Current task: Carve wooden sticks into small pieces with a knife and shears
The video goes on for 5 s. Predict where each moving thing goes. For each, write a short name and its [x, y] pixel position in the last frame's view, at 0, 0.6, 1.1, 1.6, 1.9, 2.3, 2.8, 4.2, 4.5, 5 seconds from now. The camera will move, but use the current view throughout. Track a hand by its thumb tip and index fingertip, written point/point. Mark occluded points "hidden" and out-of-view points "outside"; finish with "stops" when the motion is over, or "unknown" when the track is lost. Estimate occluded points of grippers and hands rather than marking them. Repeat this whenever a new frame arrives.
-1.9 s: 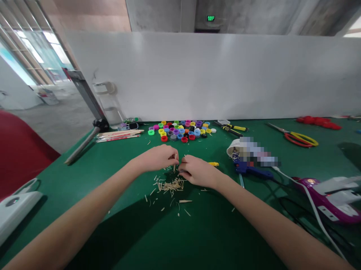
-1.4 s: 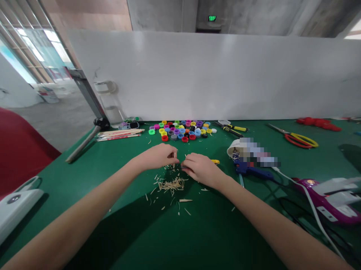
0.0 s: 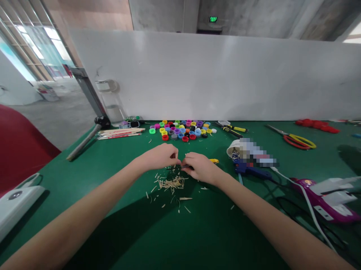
left hand: [180, 162]/[173, 164] [180, 163]/[173, 164] [180, 161]/[170, 163] [179, 161]/[171, 164] [179, 162]/[172, 164] [179, 159]/[169, 163] [179, 161]/[174, 165] [179, 159]/[168, 158] stops

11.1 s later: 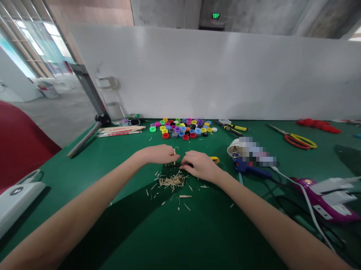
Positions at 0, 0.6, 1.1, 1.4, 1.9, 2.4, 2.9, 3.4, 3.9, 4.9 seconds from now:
left hand: [180, 157]/[167, 160] [179, 159]/[168, 163] [180, 156]/[166, 162] [179, 158]/[168, 164] [181, 154]/[167, 162] [179, 158]/[167, 163] [177, 155]/[173, 156] [179, 155]/[183, 150] [179, 153]/[180, 151] [180, 153]/[176, 153]

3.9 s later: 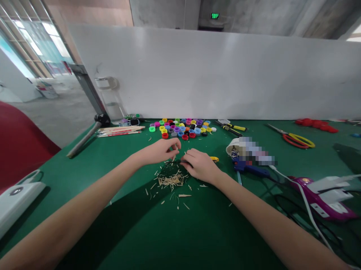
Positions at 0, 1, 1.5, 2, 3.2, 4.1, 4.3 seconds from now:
left hand: [178, 153]/[180, 151] [180, 153]/[176, 153] [179, 152]/[175, 150] [180, 153]/[178, 154] [178, 152]/[172, 151] [180, 154]/[176, 154] [180, 154]/[173, 153]

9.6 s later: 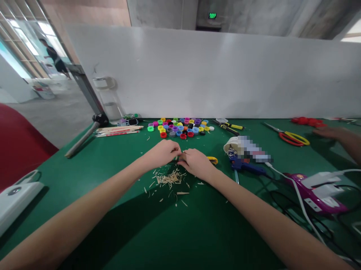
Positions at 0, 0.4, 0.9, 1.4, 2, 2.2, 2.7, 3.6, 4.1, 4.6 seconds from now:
left hand: [180, 151]/[176, 158] [180, 150]/[171, 155] [180, 150]/[171, 156] [179, 152]/[172, 156] [179, 150]/[171, 157] [179, 152]/[173, 158] [179, 153]/[173, 157] [178, 152]/[173, 159] [178, 154]/[175, 160] [180, 153]/[168, 156]

